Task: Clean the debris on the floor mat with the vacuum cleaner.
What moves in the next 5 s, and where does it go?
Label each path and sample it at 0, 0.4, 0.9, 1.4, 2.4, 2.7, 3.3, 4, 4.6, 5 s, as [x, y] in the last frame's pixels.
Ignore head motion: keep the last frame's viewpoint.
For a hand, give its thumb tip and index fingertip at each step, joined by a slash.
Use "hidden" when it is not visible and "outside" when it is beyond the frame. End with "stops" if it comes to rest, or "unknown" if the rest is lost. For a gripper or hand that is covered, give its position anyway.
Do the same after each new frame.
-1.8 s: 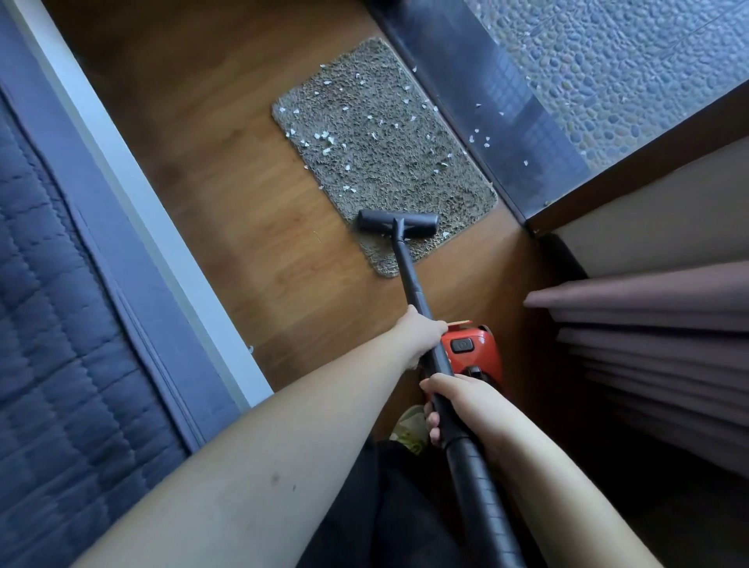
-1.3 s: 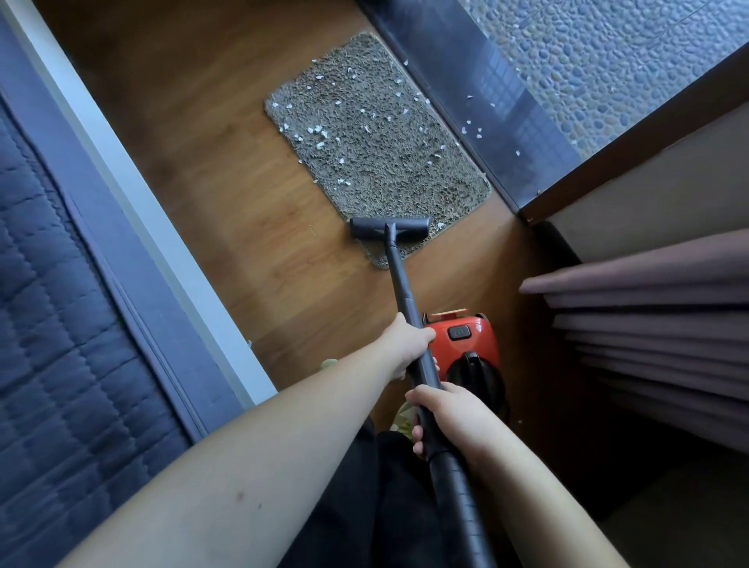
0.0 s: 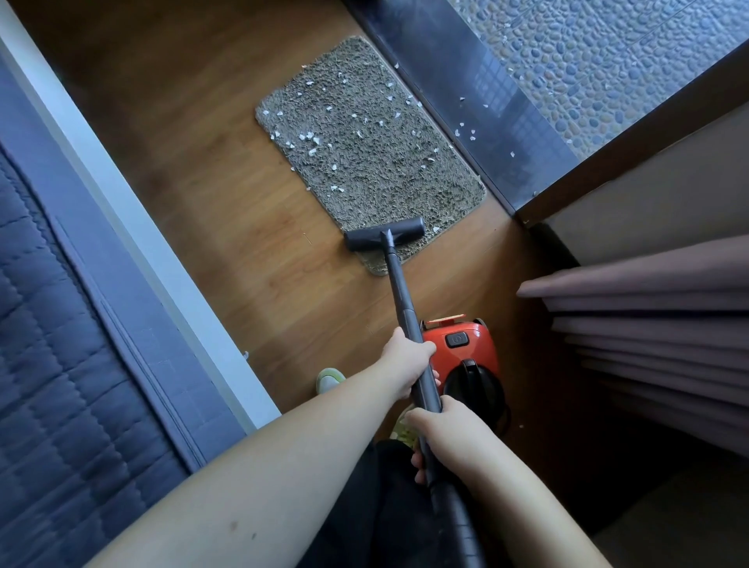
black vacuum wand with floor nozzle: [406, 314] [404, 303] [398, 298] [406, 299] [374, 269] [379, 265] [431, 290] [420, 281] [437, 273] [420, 282]
left hand: [428, 348]/[406, 331] [437, 335]/[413, 325] [421, 332]/[402, 320] [421, 327]/[413, 323] [390, 297]/[371, 281] [398, 294]/[383, 281] [449, 322]/[425, 300] [435, 314]/[415, 298] [459, 304]/[431, 285] [444, 311]/[423, 301]
right hand: [412, 420]/[414, 419] [414, 401]/[418, 403] [398, 394]/[404, 396] [406, 390]/[408, 386] [379, 362]/[381, 359] [381, 352]/[382, 351] [426, 384]/[429, 379] [418, 370]/[418, 367] [435, 366]/[434, 363] [426, 371]/[429, 369]

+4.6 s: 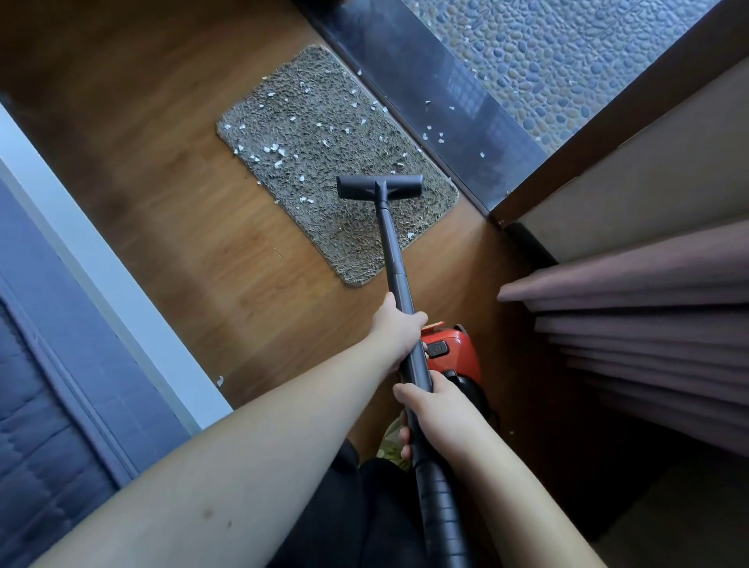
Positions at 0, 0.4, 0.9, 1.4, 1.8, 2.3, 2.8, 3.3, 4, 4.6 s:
black vacuum wand with floor nozzle: [399, 285] [382, 296] [366, 325] [390, 284] [383, 321] [374, 294] [382, 326] [338, 310] [422, 318] [403, 335]
left hand: [426, 316]/[399, 296] [412, 324]/[392, 314] [395, 359]/[362, 335] [423, 310]/[407, 305] [417, 353]/[380, 328] [400, 323]/[378, 306] [419, 365]/[381, 337] [368, 345]/[336, 320] [443, 356]/[417, 330] [427, 374]/[391, 341]
right hand: [398, 389]/[399, 384] [389, 395]/[393, 392] [380, 438]/[381, 433] [388, 372]/[390, 371] [391, 436]/[394, 432] [377, 395]/[378, 393] [382, 449]/[387, 445] [339, 428]/[346, 425] [406, 428]/[410, 419] [405, 464]/[407, 454]

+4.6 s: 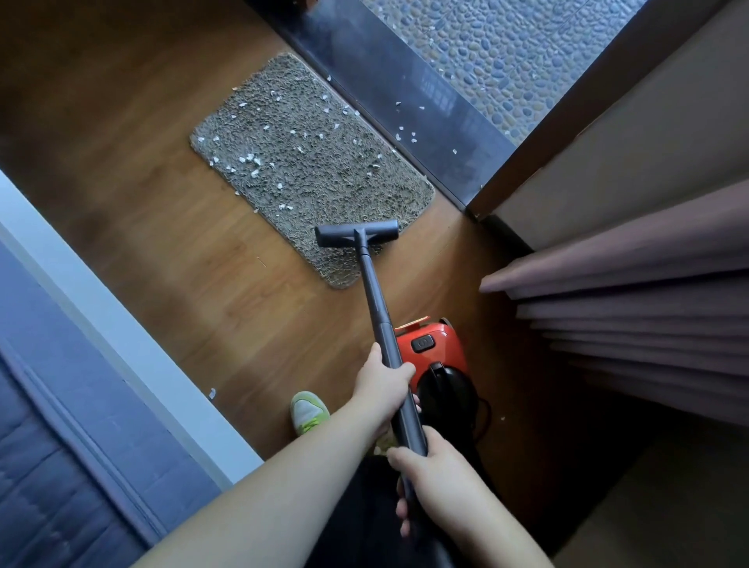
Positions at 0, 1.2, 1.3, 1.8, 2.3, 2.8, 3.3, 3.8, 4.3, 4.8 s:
black vacuum wand with floor nozzle: [384, 331] [430, 320] [436, 323] [396, 346] [403, 328] [382, 290] [391, 337] [380, 317] [413, 335] [381, 342]
left hand: [410, 367]/[375, 338] [458, 355]/[430, 334] [465, 358]/[433, 332] [418, 386]/[398, 359] [423, 357]/[402, 341] [412, 319]/[390, 306] [423, 374]/[388, 346] [400, 346]/[378, 327] [441, 374]/[415, 347] [402, 383]/[394, 361]
right hand: [391, 453]/[394, 443] [418, 419]/[421, 421] [425, 421]/[428, 423] [395, 466]/[398, 460] [403, 433]/[404, 426] [385, 369]/[387, 377] [401, 444]/[404, 442] [378, 409]/[387, 415] [416, 442]/[418, 443] [383, 466]/[387, 460]

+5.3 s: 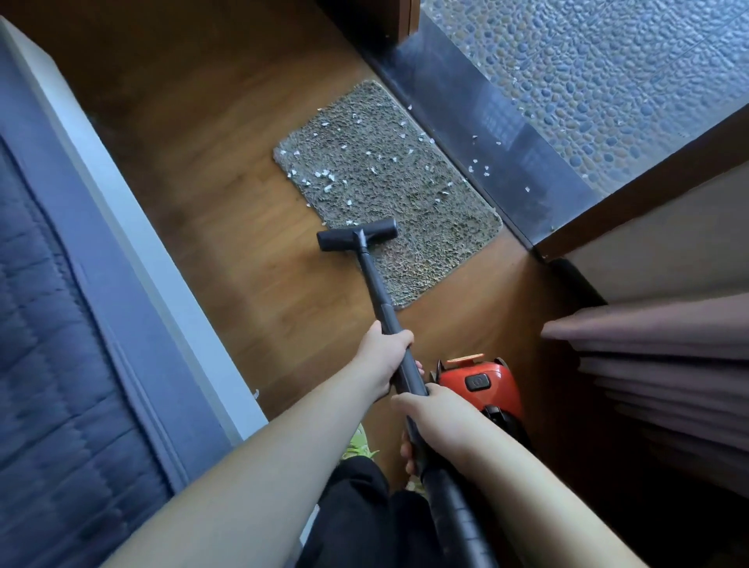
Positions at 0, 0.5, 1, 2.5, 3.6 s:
black vacuum wand with floor nozzle: [385, 312] [350, 278] [347, 270] [337, 210] [320, 189]
left hand: [409, 341]/[390, 330] [390, 301]/[370, 297] [388, 293]/[358, 291] [366, 249]/[343, 238] [350, 211]/[326, 214]
right hand: [393, 408]/[399, 413] [356, 344]/[369, 364] [357, 341]/[370, 359] [340, 262]/[357, 257] [320, 238]/[336, 244]

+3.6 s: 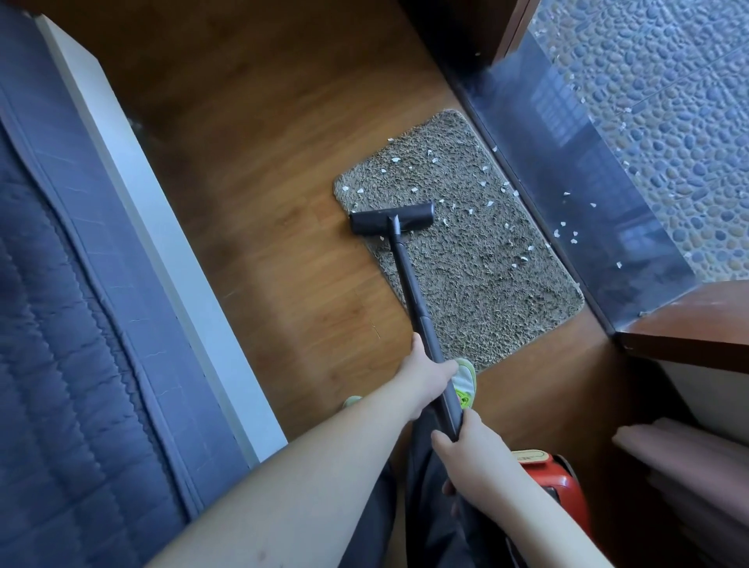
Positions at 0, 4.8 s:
black vacuum wand with floor nozzle: [425, 327] [372, 447]
right hand: [437, 427]/[448, 422] [374, 501]/[378, 514]

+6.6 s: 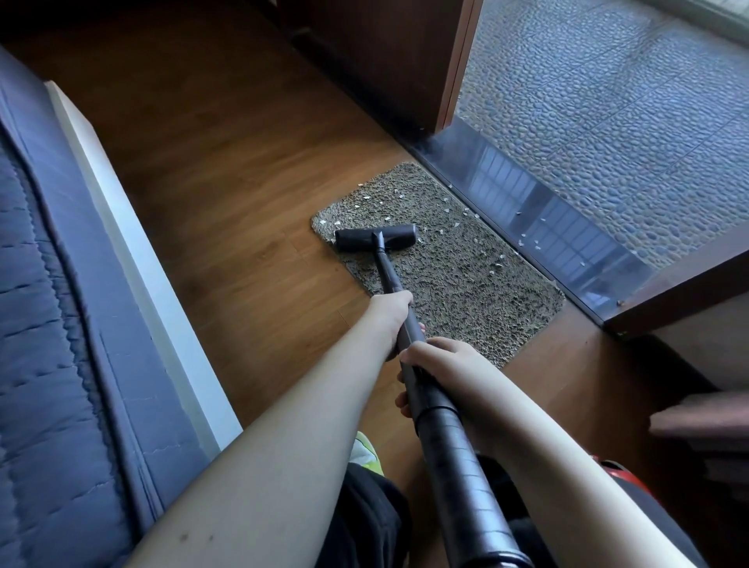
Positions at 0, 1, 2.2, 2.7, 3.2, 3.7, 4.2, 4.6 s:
black vacuum wand with floor nozzle: [392, 287] [353, 275] [354, 268] [344, 254] [335, 286] [337, 286] [371, 278] [400, 280]
left hand: [413, 304]/[412, 313] [369, 296]/[363, 293] [375, 290]/[371, 288] [362, 278]/[357, 274] [369, 303]/[358, 311] [366, 304]/[357, 307] [388, 299]/[383, 302] [417, 301]/[412, 306]
right hand: [399, 357]/[393, 361] [351, 336]/[341, 337] [362, 326]/[354, 331] [339, 306]/[333, 307] [350, 366]/[343, 372] [349, 359]/[345, 365] [368, 343]/[367, 350] [403, 346]/[401, 351]

